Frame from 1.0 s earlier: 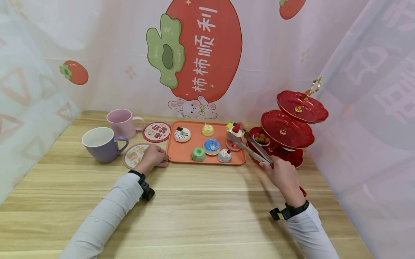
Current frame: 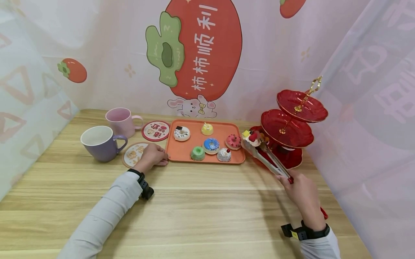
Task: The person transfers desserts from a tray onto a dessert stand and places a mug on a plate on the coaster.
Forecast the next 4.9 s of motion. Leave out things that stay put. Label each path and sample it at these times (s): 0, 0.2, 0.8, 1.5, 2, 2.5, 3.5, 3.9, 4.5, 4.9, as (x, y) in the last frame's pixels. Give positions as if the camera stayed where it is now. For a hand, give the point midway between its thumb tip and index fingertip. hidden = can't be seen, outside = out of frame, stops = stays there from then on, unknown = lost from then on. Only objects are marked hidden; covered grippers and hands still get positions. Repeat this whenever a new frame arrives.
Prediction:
metal tongs with red handles: (278, 168) (283, 171) (298, 178) (303, 180) (303, 180) (306, 180) (308, 183) (295, 179) (265, 168) (253, 166)
fruit-topped cream cupcake: (251, 140) (255, 142) (272, 148) (278, 152) stops
right hand: (279, 179) (284, 181) (301, 188) (307, 192) (306, 193) (307, 192) (311, 197) (297, 193) (269, 178) (257, 177)

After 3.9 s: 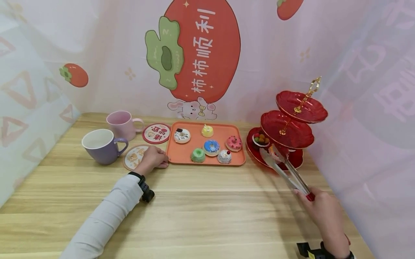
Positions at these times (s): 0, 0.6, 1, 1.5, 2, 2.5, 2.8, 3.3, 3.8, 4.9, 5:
metal tongs with red handles: (295, 180) (266, 169) (253, 167) (245, 166) (240, 162) (240, 162) (240, 162) (241, 161) (247, 159) (280, 146) (283, 145)
blue frosted donut: (211, 147) (211, 147) (211, 147) (211, 147) (211, 147) (212, 146) (212, 146) (213, 144) (217, 140) (251, 119) (255, 118)
right hand: (298, 194) (269, 179) (257, 178) (247, 176) (243, 173) (243, 172) (242, 171) (244, 171) (248, 168) (284, 157) (287, 157)

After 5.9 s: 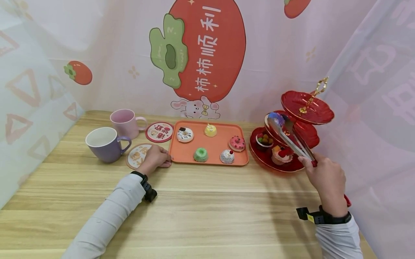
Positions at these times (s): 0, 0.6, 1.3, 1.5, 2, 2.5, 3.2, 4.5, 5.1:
metal tongs with red handles: (302, 148) (303, 148) (303, 148) (303, 149) (299, 147) (282, 147) (266, 156) (258, 156) (258, 156)
right hand: (305, 158) (305, 160) (305, 160) (306, 160) (302, 158) (286, 157) (271, 161) (262, 169) (262, 169)

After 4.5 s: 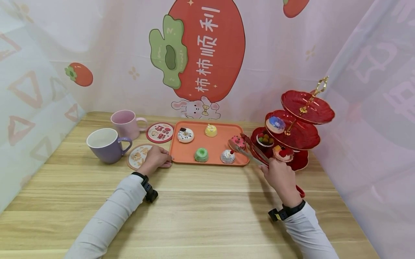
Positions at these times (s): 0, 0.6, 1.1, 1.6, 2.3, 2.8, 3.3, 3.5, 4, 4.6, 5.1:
metal tongs with red handles: (258, 156) (259, 156) (263, 156) (268, 159) (279, 160) (294, 160) (311, 161) (320, 162) (327, 159) (332, 157) (330, 153)
pink frosted donut: (237, 142) (237, 143) (240, 140) (241, 140) (250, 137) (262, 133) (276, 132) (287, 132) (298, 133) (305, 132) (305, 131)
right hand: (262, 169) (263, 169) (267, 166) (270, 164) (284, 172) (300, 172) (316, 173) (327, 174) (333, 172) (336, 172) (333, 168)

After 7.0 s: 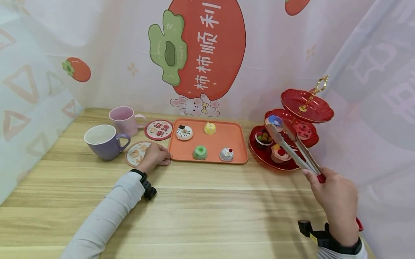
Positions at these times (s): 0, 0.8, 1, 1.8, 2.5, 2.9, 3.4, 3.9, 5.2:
metal tongs with red handles: (303, 159) (263, 153) (248, 156) (223, 149) (213, 146) (211, 146) (212, 145) (220, 147) (249, 161)
white donut with chocolate piece: (184, 132) (184, 132) (184, 132) (184, 132) (184, 132) (184, 132) (185, 132) (193, 133) (217, 139)
right hand: (310, 172) (266, 161) (252, 164) (227, 158) (217, 153) (215, 154) (216, 154) (226, 157) (254, 173)

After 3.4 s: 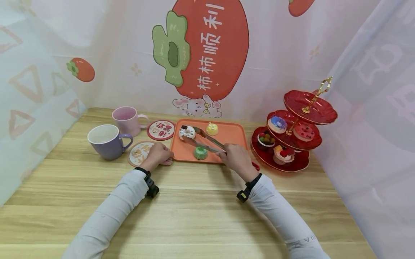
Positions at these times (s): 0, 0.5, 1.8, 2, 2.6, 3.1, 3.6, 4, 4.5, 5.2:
metal tongs with red handles: (214, 146) (222, 147) (251, 162) (255, 163) (275, 161) (291, 162) (313, 163) (327, 165) (335, 167) (336, 168)
white donut with chocolate piece: (187, 132) (195, 133) (219, 140) (220, 140) (240, 134) (254, 131) (273, 129) (288, 131) (296, 135) (294, 139)
right hand: (218, 155) (228, 158) (256, 174) (258, 174) (281, 171) (297, 173) (318, 175) (335, 178) (342, 181) (343, 178)

